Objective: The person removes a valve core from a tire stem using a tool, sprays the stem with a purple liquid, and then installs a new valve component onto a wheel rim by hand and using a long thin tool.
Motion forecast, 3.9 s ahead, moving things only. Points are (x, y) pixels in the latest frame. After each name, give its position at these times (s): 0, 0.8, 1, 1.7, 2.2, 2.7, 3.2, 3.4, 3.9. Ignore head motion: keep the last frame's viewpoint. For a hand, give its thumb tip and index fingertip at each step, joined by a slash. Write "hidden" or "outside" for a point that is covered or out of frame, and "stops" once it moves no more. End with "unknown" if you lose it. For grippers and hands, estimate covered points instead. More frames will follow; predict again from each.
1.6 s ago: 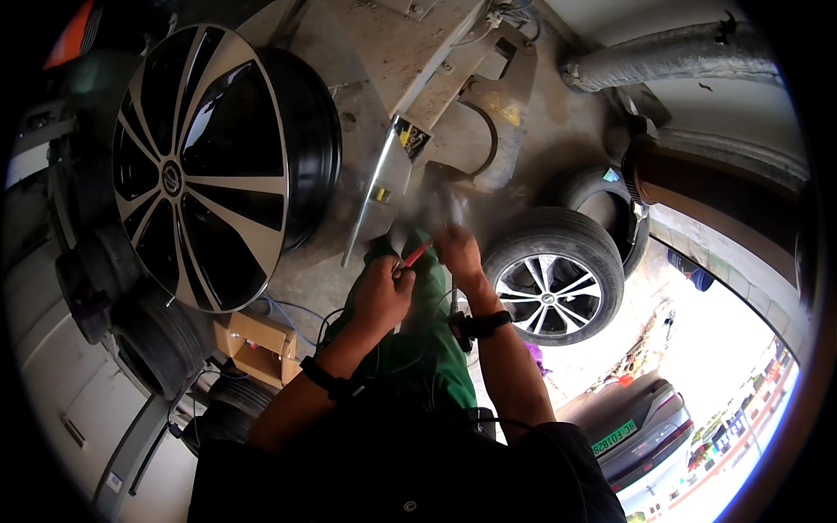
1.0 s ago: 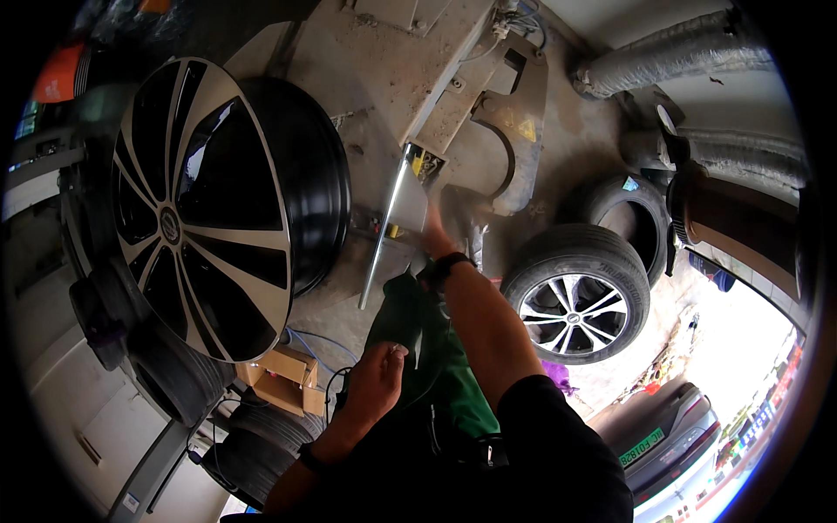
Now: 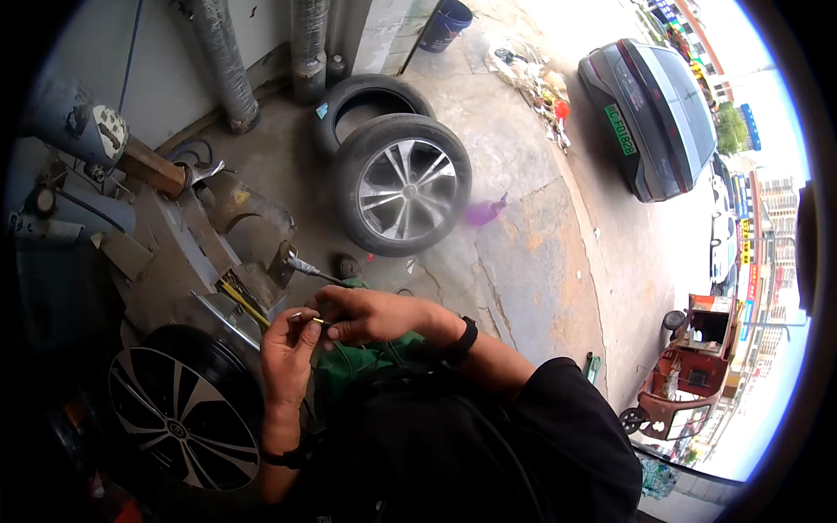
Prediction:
black rubber valve stem with brass tip: (315, 320) (506, 220) (506, 229) (483, 261) (465, 207) (407, 281) (402, 375) (425, 375) (444, 376)
purple spray bottle: (483, 212) (483, 212) (483, 212) (490, 212) (527, 207) (515, 268) (508, 326) (524, 317) (538, 307)
left hand: (315, 322)/(314, 315) (507, 220)/(504, 212) (503, 223)/(499, 223) (484, 260)/(478, 259) (464, 208)/(457, 203) (405, 291)/(398, 276) (400, 386)/(393, 370) (424, 386)/(413, 372) (445, 384)/(431, 379)
right hand: (329, 333)/(316, 314) (518, 222)/(504, 222) (505, 225)/(501, 231) (496, 224)/(494, 225) (546, 220)/(542, 234) (561, 263)/(543, 264) (560, 304)/(540, 300) (567, 300)/(549, 294) (578, 287)/(563, 281)

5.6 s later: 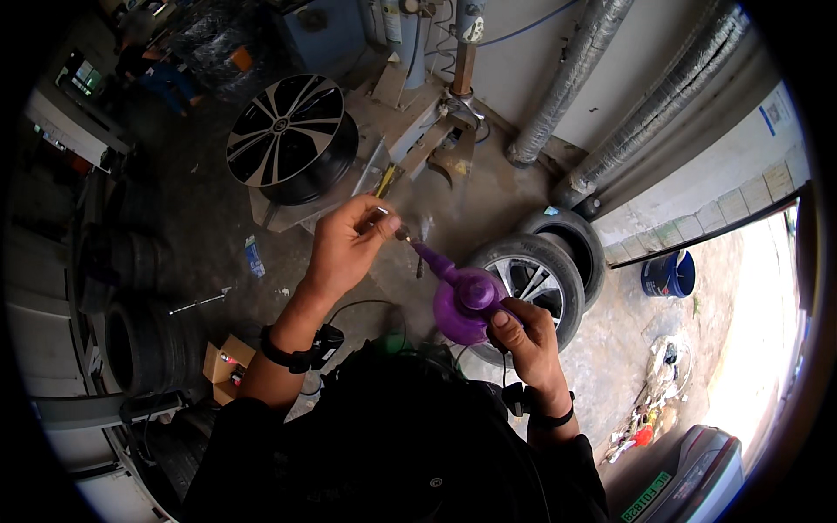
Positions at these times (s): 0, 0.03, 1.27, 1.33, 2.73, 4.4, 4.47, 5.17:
black rubber valve stem with brass tip: (396, 228) (397, 228) (384, 223) (382, 224) (303, 214) (322, 237) (318, 238) (291, 221)
purple spray bottle: (467, 303) (467, 304) (469, 309) (468, 309) (490, 285) (465, 183) stops
left hand: (397, 219)/(390, 218) (397, 219)/(390, 218) (371, 217)/(388, 207) (372, 217)/(388, 207) (297, 210)/(304, 206) (313, 242)/(316, 234) (312, 242)/(315, 235) (286, 220)/(289, 214)
right hand: (496, 315)/(494, 332) (496, 315)/(495, 332) (492, 327)/(494, 339) (492, 328)/(493, 340) (525, 275)/(512, 295) (465, 195)/(466, 197) (462, 193)/(464, 195) (385, 195)/(383, 193)

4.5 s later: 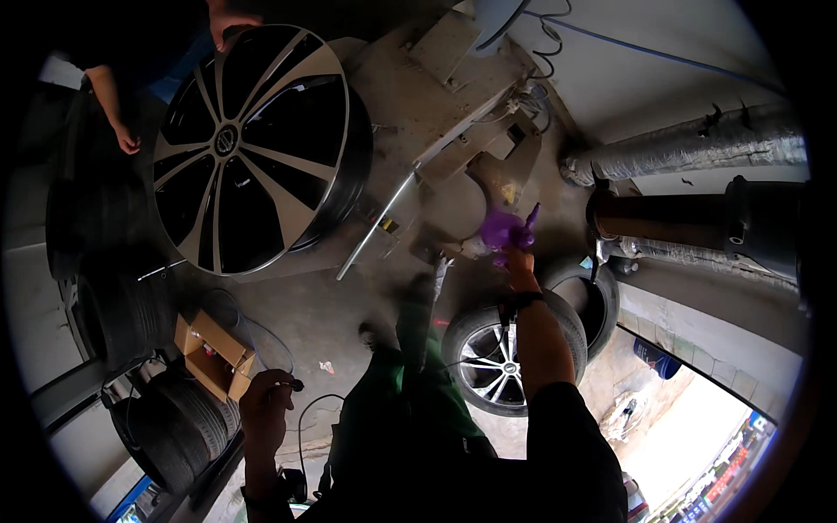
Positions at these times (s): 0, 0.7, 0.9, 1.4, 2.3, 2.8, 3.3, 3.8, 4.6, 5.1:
black rubber valve stem with brass tip: (293, 384) (254, 429) (227, 467) (253, 521) (290, 516) (293, 517) (301, 521) outside outside (271, 514)
left hand: (286, 391)/(289, 379) (246, 426)/(249, 418) (213, 464)/(217, 454) outside/(237, 516) outside/(279, 517) outside/(281, 517) outside/(290, 516) outside/(298, 522) outside (278, 520)/(267, 511)
right hand: (503, 244)/(503, 242) (399, 358)/(396, 345) (288, 464)/(282, 443) outside/(280, 521) (319, 521)/(314, 512) (320, 522)/(316, 511) outside/(319, 518) outside/(327, 522) outside (284, 517)/(285, 516)

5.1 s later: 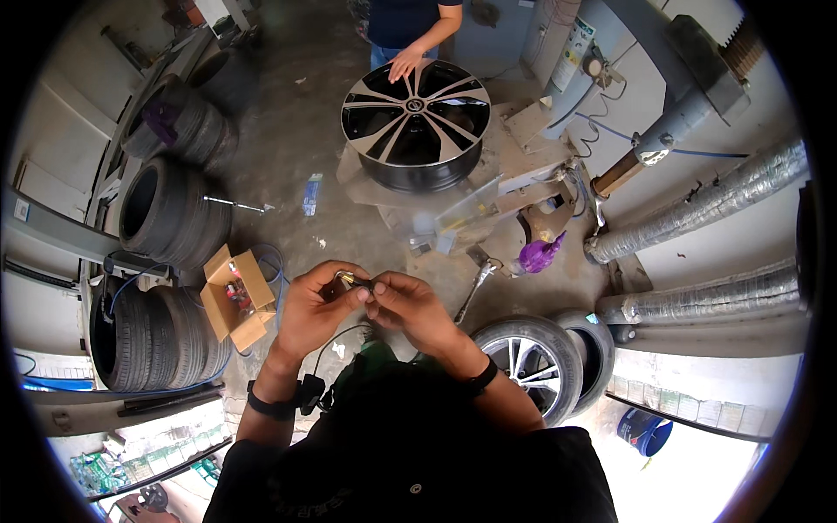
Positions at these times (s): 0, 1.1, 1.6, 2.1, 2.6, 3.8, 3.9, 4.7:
black rubber valve stem with brass tip: (361, 282) (305, 200) (331, 163) hidden hidden hidden hidden hidden
left hand: (362, 292)/(362, 276) (304, 207)/(305, 197) (321, 168)/(329, 169) (377, 167)/(379, 164) (376, 150)/(381, 151) (370, 147)/(377, 149) stops
right hand: (378, 282)/(369, 295) (315, 200)/(320, 192) (337, 155)/(343, 150) (383, 138)/(386, 133) (381, 134)/(382, 130) (385, 133)/(386, 131) (386, 133)/(387, 132) (379, 130)/(383, 131)

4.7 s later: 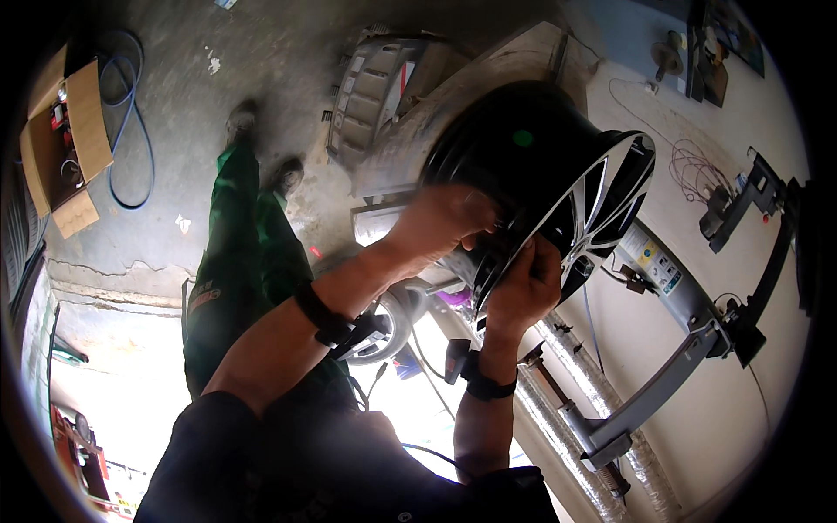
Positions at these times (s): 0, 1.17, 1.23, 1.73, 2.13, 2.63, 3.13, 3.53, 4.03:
long thin metal valve puller: (467, 280) (467, 280) (467, 280) (467, 280) (467, 280) (467, 280) (467, 280) (467, 280) (440, 251)
left hand: (494, 218)/(492, 216) (476, 216)/(481, 203) (476, 218)/(481, 204) (480, 220)/(483, 209) (476, 215)/(483, 209) (473, 227)/(468, 211) (455, 171)/(443, 170) (454, 154)/(445, 151) (447, 147)/(438, 140)
right hand: (530, 240)/(526, 234) (522, 236)/(520, 230) (521, 237)/(520, 231) (518, 238)/(517, 231) (510, 234)/(512, 228) (489, 221)/(494, 218) (495, 209)/(491, 207) (481, 300)/(475, 298) (449, 245)/(446, 250)

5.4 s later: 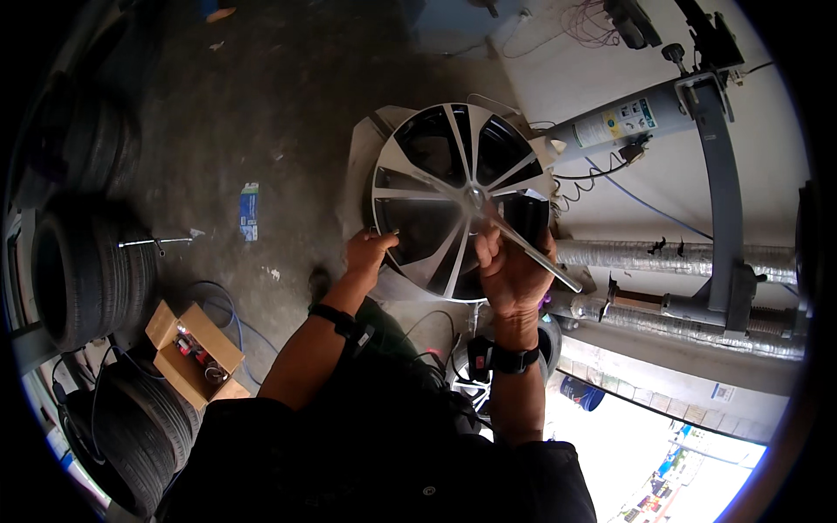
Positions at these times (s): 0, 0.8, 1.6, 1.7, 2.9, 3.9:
long thin metal valve puller: (514, 237) (485, 208) (470, 200) (470, 200) (474, 201) (451, 181)
right hand: (550, 232)/(492, 206) (453, 206)/(443, 216) (439, 203)/(437, 212) (439, 202)/(438, 211) (453, 203)/(459, 199) (436, 192)/(446, 186)

